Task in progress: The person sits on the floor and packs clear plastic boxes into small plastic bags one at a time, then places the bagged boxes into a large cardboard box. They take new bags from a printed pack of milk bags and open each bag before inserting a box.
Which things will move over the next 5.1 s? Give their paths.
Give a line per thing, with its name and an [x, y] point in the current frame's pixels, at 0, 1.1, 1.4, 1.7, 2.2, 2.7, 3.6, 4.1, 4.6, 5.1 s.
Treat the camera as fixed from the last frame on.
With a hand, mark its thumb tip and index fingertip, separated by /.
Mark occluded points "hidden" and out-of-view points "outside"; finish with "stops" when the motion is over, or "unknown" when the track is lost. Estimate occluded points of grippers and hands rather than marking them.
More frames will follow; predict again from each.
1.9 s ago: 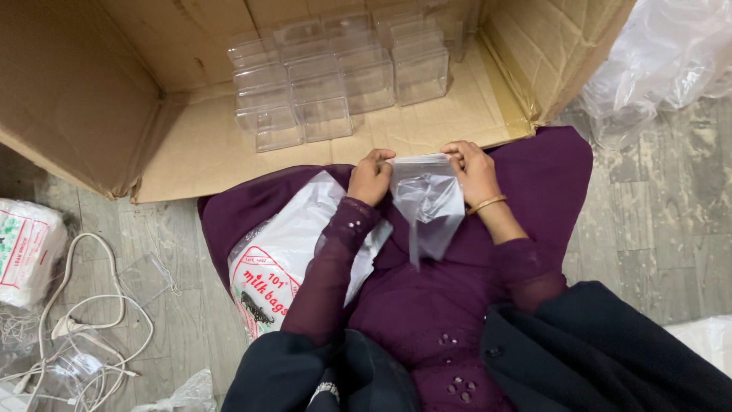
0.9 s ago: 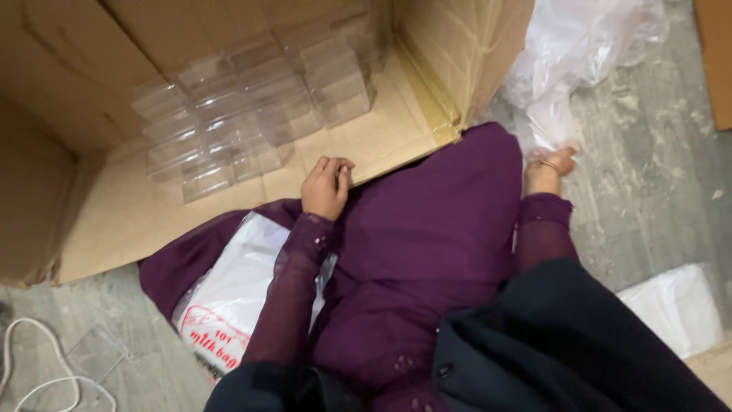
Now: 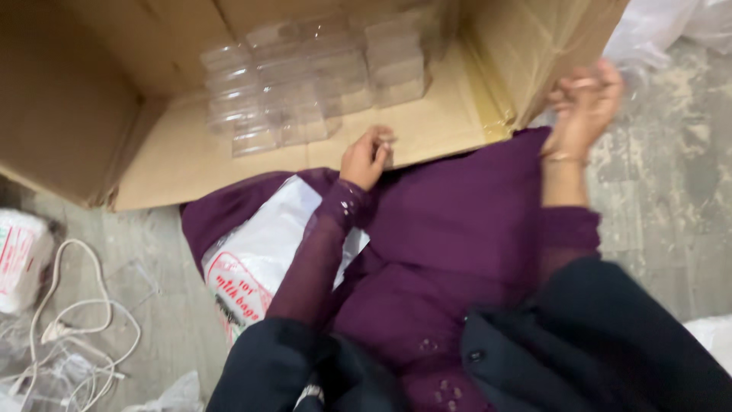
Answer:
clear plastic box: [300, 114] [300, 114] [300, 114] [300, 114] [300, 114] [300, 114] [316, 112] [401, 153] [524, 137] [601, 85]
bunch of thin translucent plastic bags: [286, 223] [315, 216] [308, 224] [309, 206] [319, 204] [322, 209] [328, 208] [361, 251] [296, 224] [290, 204]
small clear plastic bag: hidden hidden hidden hidden hidden hidden [332, 133] [401, 153] [515, 141] [602, 84]
printed pack of milk bags: [246, 280] [258, 299] [259, 312] stops
left hand: [385, 143]/[388, 130] [276, 208]/[265, 189] [315, 155]/[323, 131] [308, 139]/[320, 127] [304, 121]/[303, 125] [299, 121]/[310, 127] [295, 98]/[291, 79] [373, 148]/[367, 133] [299, 130]/[302, 134] [227, 136]/[237, 125]
right hand: [584, 76]/[607, 59] [357, 170]/[361, 170] [334, 165]/[330, 163] [340, 146]/[337, 144] [346, 131]/[344, 128] [344, 114]/[337, 114] [367, 98]/[347, 76] [429, 139]/[427, 122] [567, 126]/[542, 106] [640, 63]/[642, 62]

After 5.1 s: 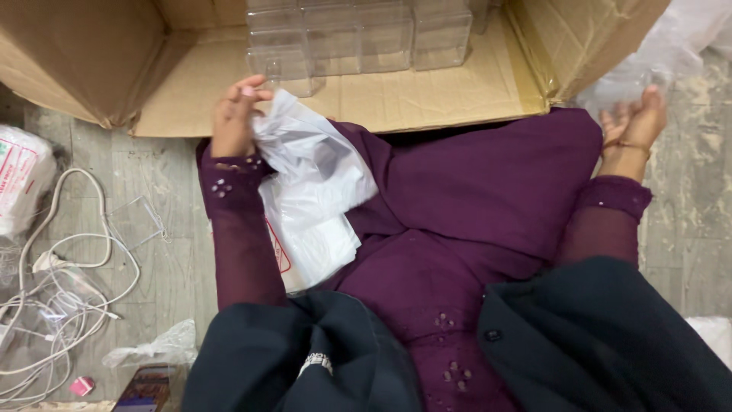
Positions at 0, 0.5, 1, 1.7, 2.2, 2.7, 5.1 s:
bunch of thin translucent plastic bags: [315, 158] [128, 263] [268, 196] [300, 192] [314, 183] [321, 185] [388, 191]
left hand: [251, 87]/[260, 78] [53, 202]/[104, 186] [206, 129]/[228, 122] [244, 112]/[264, 106] [284, 120]/[286, 119] [257, 113]/[275, 125] [406, 109]/[408, 91]
right hand: [661, 71]/[660, 73] [646, 58]/[650, 45] [643, 62]/[649, 51] [324, 119]/[315, 100] [319, 119]/[318, 116] [333, 103]/[331, 130] [554, 59]/[576, 16]

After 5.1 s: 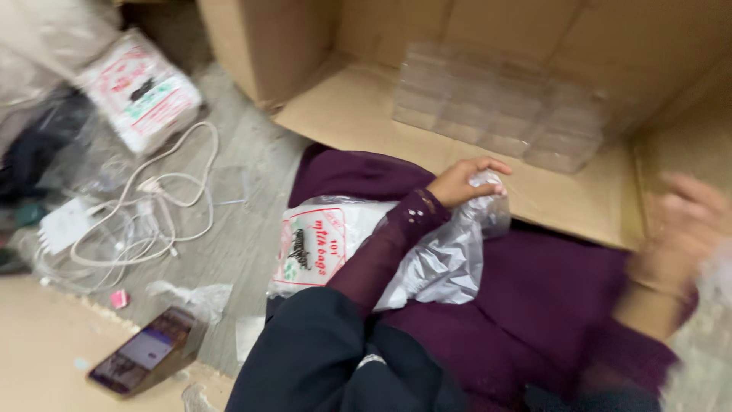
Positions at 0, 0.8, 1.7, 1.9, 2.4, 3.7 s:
clear plastic box: [565, 143] [565, 143] [556, 151] [551, 160] [522, 235] hidden
bunch of thin translucent plastic bags: [448, 252] [448, 244] [461, 236] [458, 239] [432, 284] [462, 261]
small clear plastic bag: hidden hidden [535, 190] [529, 189] [505, 246] hidden
left hand: [498, 188]/[506, 173] [479, 172]/[480, 169] [511, 144]/[522, 127] [512, 147]/[523, 129] [492, 196]/[488, 200] [502, 178]/[516, 187]
right hand: [670, 208]/[707, 179] [495, 185]/[491, 180] [594, 156]/[589, 133] [585, 168]/[579, 143] [556, 230]/[554, 225] [548, 216]/[578, 190]

